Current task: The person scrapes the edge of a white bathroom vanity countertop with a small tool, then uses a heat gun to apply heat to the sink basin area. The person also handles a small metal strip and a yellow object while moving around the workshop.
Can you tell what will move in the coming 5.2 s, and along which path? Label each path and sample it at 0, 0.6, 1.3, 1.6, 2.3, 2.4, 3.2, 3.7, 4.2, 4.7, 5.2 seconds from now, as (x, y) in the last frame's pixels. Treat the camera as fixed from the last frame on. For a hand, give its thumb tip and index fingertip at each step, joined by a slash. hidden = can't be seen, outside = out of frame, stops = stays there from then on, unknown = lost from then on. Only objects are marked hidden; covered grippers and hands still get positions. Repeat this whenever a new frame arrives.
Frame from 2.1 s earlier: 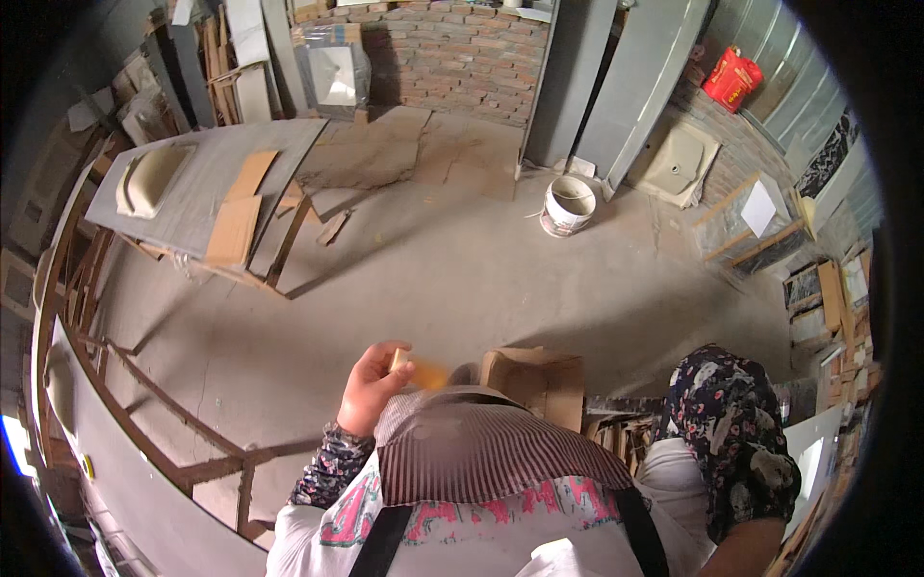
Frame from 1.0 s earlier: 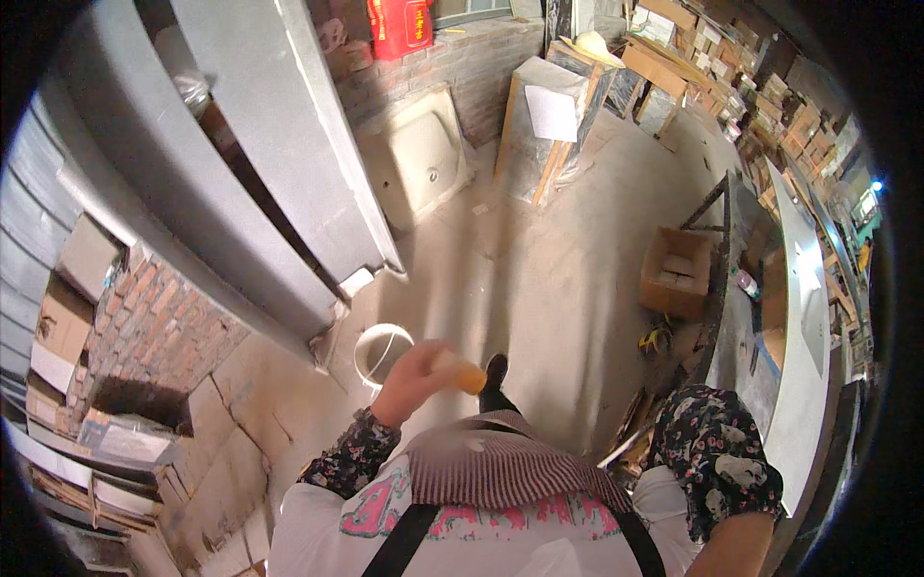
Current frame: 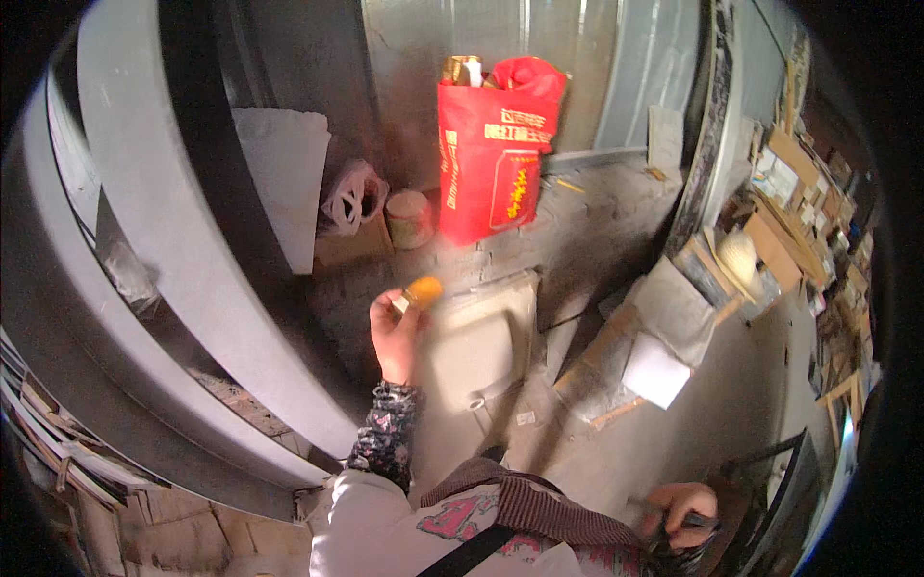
small yellow plastic case: (419, 293) (364, 209) hidden hidden hidden hidden hidden hidden hidden hidden hidden
slim metal utility knife: (699, 521) (668, 387) (659, 391) (655, 415) (642, 533) (642, 557) outside hidden hidden hidden hidden
left hand: (409, 304)/(400, 294) (387, 257)/(366, 248) (403, 198)/(393, 187) (542, 216)/(532, 208) (761, 464)/(767, 463) (764, 526)/(768, 526) unknown
right hand: (672, 552)/(669, 542) (675, 403)/(666, 391) (648, 395)/(640, 390) (649, 413)/(639, 406) (647, 536)/(642, 524) (647, 563)/(643, 549) outside unknown

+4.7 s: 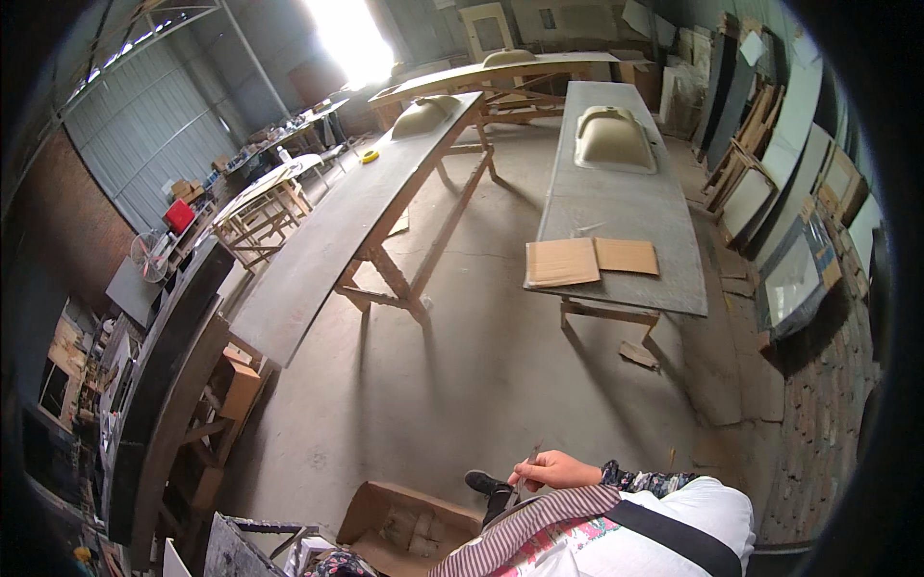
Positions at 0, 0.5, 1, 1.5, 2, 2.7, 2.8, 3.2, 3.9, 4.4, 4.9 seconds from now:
slim metal utility knife: (525, 469) (387, 407) (291, 386) (240, 383) (186, 391) (145, 463) (149, 471) (145, 496) (141, 523) hidden hidden
left hand: outside (257, 519)/(228, 506) (215, 408)/(210, 398) (212, 440)/(215, 439) (181, 440)/(183, 438) (177, 483)/(181, 483) (177, 487)/(181, 487) (146, 500)/(150, 501) (143, 526)/(143, 527) (131, 530)/(131, 531) (125, 549)/(128, 549)
right hand: (515, 468)/(509, 484) (375, 413)/(380, 429) (289, 383)/(291, 392) (242, 382)/(243, 391) (186, 389)/(190, 397) (144, 457)/(151, 459) (147, 468)/(153, 470) (144, 493)/(150, 494) (137, 520)/(143, 524) (132, 526)/(139, 529) (126, 533)/(133, 535)

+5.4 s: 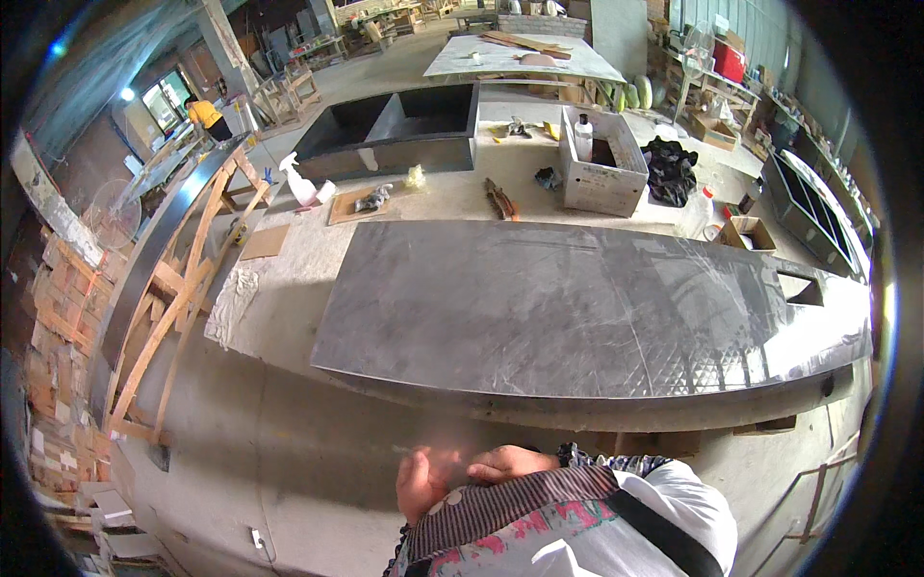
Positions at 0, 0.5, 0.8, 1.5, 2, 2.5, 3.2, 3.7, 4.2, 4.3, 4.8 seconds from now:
slim metal utility knife: hidden hidden (435, 415) (428, 394) (433, 388) (435, 391) (460, 407) (463, 411) (427, 405) (436, 413) (468, 409)
left hand: (415, 452)/(423, 448) (417, 445)/(427, 441) (434, 433)/(445, 412) (446, 405)/(449, 399) (457, 399)/(456, 405) (454, 399)/(453, 394) (464, 400)/(464, 398) (458, 398)/(466, 399) (427, 395)/(433, 408) (419, 394)/(429, 408) (476, 404)/(476, 403)
right hand: (473, 473)/(479, 481) (486, 467)/(487, 470) (479, 434)/(475, 447) (485, 415)/(476, 423) (487, 409)/(478, 415) (486, 413)/(475, 426) (488, 412)/(477, 420) (486, 410)/(477, 422) (493, 432)/(486, 441) (494, 425)/(485, 432) (503, 410)/(496, 422)

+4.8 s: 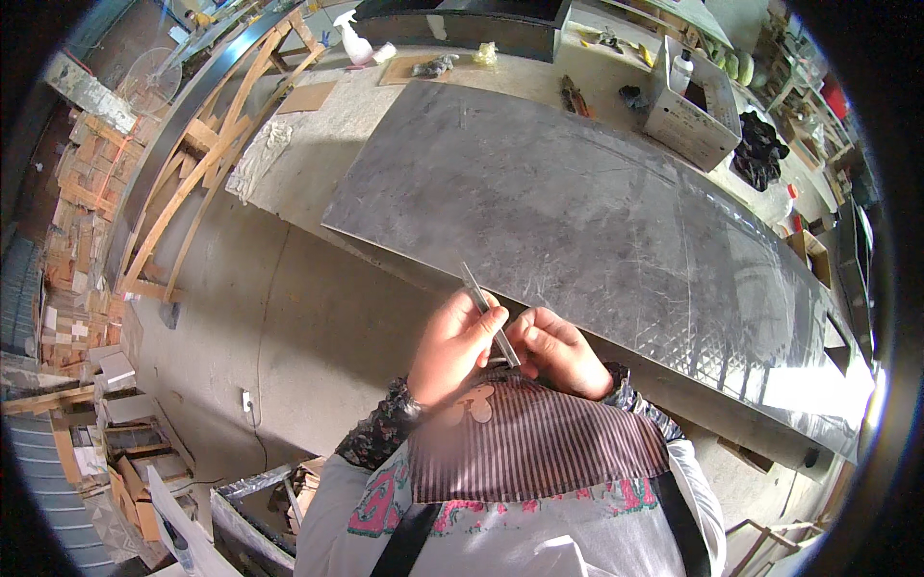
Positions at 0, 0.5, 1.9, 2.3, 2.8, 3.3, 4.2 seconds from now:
slim metal utility knife: (489, 316) (517, 321) (451, 178) (448, 122) hidden hidden (490, 240)
thin metal blade strip: hidden hidden hidden hidden (531, 258) (515, 293) (539, 244)
small metal knife end clip: hidden hidden (632, 274) (615, 286) (594, 301) stops
left hand: (500, 313)/(501, 311) (510, 318)/(525, 313) (439, 142)/(456, 144) (456, 130)/(444, 126) (520, 304)/(516, 274) (503, 301)/(505, 289) (523, 236)/(528, 249)
right hand: (528, 329)/(516, 339) (529, 319)/(505, 327) (637, 289)/(635, 272) (625, 269)/(622, 244) (623, 256)/(618, 247) (593, 253)/(587, 252) (577, 260)/(572, 256)

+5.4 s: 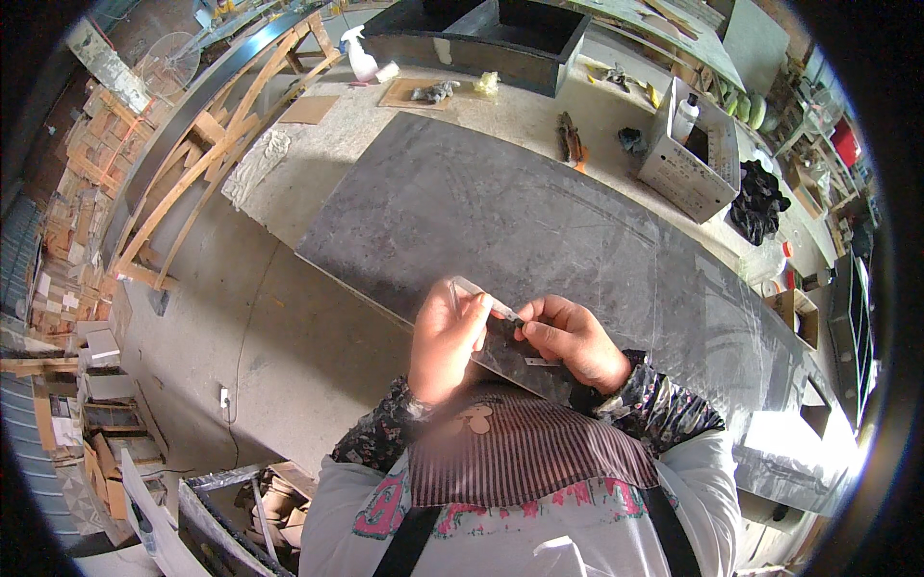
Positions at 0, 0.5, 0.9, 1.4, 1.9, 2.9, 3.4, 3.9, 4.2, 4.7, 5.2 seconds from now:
slim metal utility knife: (456, 300) (456, 308) (404, 263) (425, 269) (409, 265) (449, 268) (460, 285) (471, 293) (464, 299) (478, 306) (488, 315)
thin metal blade strip: (487, 297) (503, 293) (495, 315) (492, 314) (494, 313) (505, 309) hidden hidden hidden hidden hidden
left hand: (485, 298)/(480, 302) (447, 270)/(474, 274) (361, 230)/(398, 219) (396, 236)/(437, 239) (360, 232)/(398, 226) (490, 296)/(490, 287) (499, 308)/(496, 300) (500, 320)/(504, 309) (502, 334)/(506, 325) (514, 349)/(518, 336) (525, 358)/(529, 341)
right hand: (528, 325)/(519, 323) (535, 321)/(534, 320) (531, 339)/(529, 341) (526, 338)/(525, 338) (526, 337)/(525, 337) (528, 325)/(523, 327) (532, 321)/(522, 317) (532, 332)/(510, 328) (526, 339)/(512, 346) (529, 343)/(525, 357) (531, 344)/(530, 362)

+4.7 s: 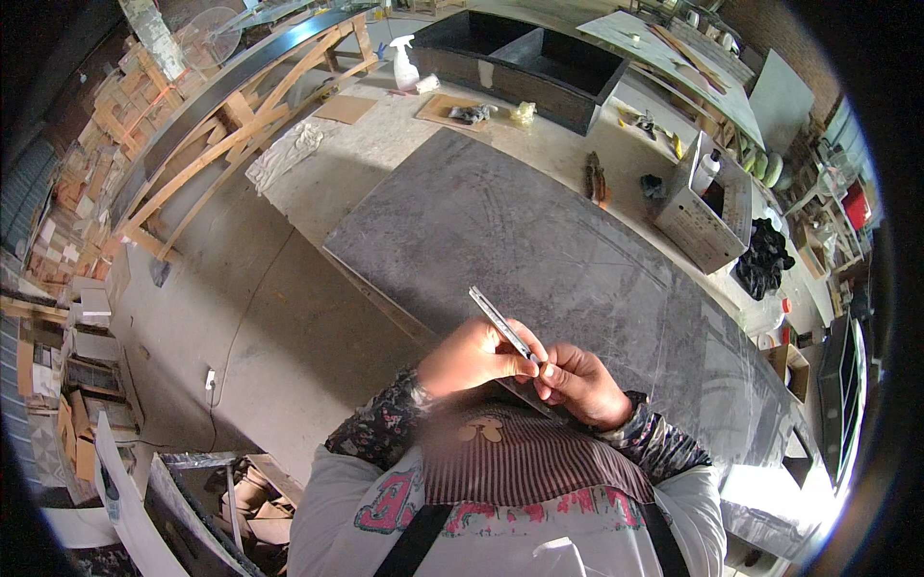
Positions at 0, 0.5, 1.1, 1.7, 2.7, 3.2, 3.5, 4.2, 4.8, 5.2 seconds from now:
slim metal utility knife: (504, 326) (512, 335) (456, 284) (460, 285) (481, 303) (482, 307) (479, 311) (483, 316) (488, 334) (482, 330)
left hand: (532, 370)/(537, 359) (542, 380)/(547, 364) (500, 303)/(503, 299) (495, 307)/(491, 293) (513, 321)/(513, 311) (517, 321)/(514, 314) (519, 328)/(516, 315) (521, 330)/(516, 316) (523, 344)/(514, 328) (520, 347)/(514, 331)
right hand: (548, 366)/(540, 379) (549, 367)/(544, 385) (561, 351)/(549, 341) (544, 357)/(532, 347) (561, 333)/(551, 328) (551, 343)/(548, 339) (550, 346)/(546, 340) (542, 351)/(544, 333) (551, 349)/(547, 330) (556, 342)/(541, 338)

